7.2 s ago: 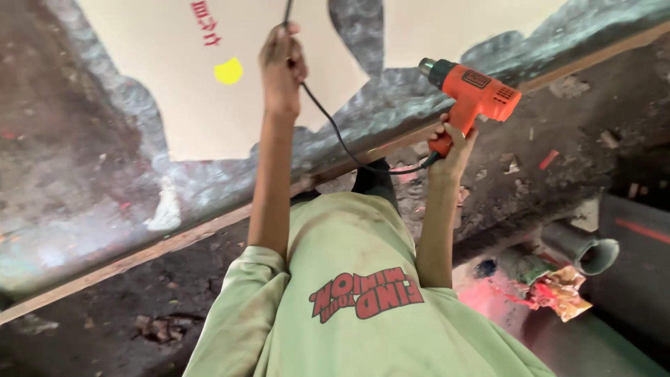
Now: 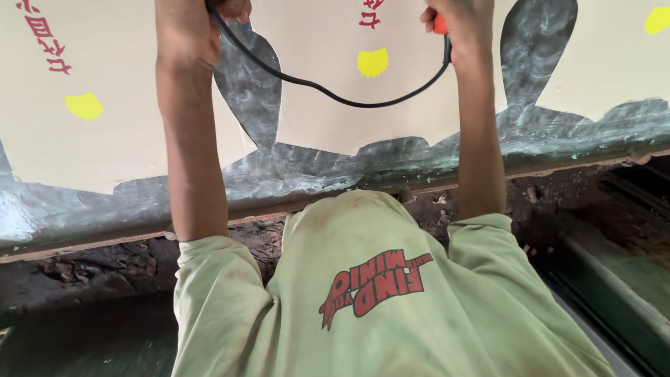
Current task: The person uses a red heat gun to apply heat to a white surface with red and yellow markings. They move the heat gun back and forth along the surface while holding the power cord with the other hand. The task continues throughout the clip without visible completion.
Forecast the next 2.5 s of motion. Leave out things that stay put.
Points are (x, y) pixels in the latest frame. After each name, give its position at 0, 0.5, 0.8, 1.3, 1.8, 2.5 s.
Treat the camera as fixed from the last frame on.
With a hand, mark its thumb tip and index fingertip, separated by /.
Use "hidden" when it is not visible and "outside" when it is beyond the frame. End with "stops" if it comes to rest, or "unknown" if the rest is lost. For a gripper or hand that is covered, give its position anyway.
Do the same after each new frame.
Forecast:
red heat gun: (441, 19) (433, 26) (423, 11) outside (372, 58) (513, 87)
black power cord: (309, 84) (307, 79) (306, 76) (304, 70) (278, 84) (298, 45)
right hand: outside/(434, 1) (422, 8)/(425, 7) (428, 52)/outside outside (370, 119)/(383, 75) (477, 118)/(496, 106)

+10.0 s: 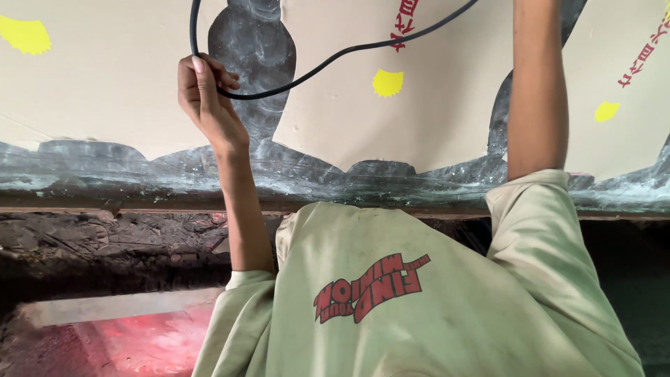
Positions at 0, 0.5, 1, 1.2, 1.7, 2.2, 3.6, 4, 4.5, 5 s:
red heat gun: hidden hidden (474, 18) (426, 21) (501, 119) (551, 87) hidden (545, 14) outside outside
black power cord: (288, 87) (289, 86) (309, 110) (307, 131) (301, 142) (312, 141) (347, 130) (345, 145) (346, 129) (352, 119)
left hand: (194, 62)/(216, 73) (193, 71)/(214, 82) (202, 71)/(223, 86) (205, 71)/(225, 89) (226, 74)/(238, 94) (256, 81)/(265, 102) (275, 118)/(286, 132) (278, 114)/(286, 128) (275, 115)/(286, 132) (284, 104)/(292, 121)

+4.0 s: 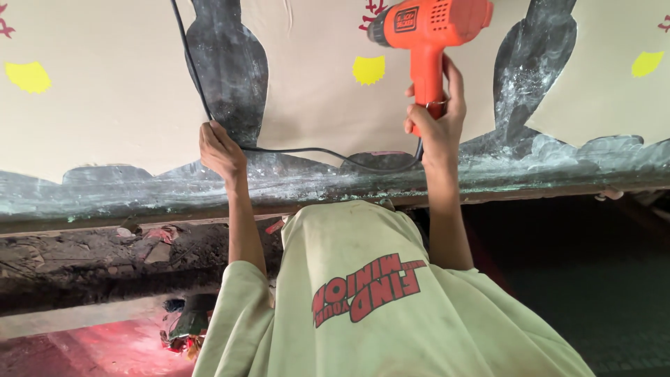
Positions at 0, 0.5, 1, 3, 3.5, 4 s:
red heat gun: (429, 29) outside outside hidden hidden hidden
black power cord: (283, 150) (281, 134) (285, 124) (263, 107) (270, 112) (264, 106)
left hand: (210, 122)/(222, 135) (207, 123)/(221, 139) (214, 112)/(225, 128) (200, 104)/(218, 117) (203, 103)/(221, 116) (205, 106)/(223, 119)
right hand: (415, 106)/(440, 49) (454, 5)/outside outside unknown

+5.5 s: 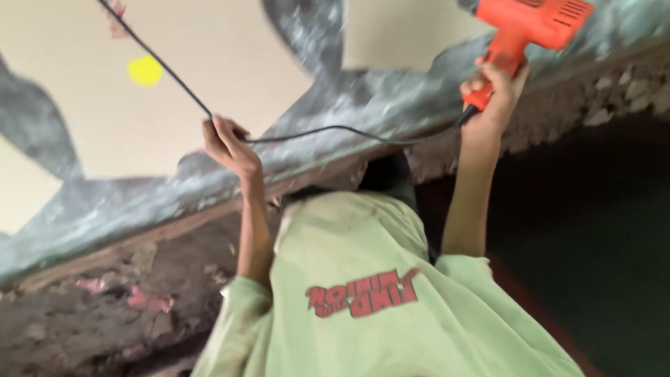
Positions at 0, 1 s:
red heat gun: (523, 21) outside
right hand: (485, 60)/(510, 40) outside

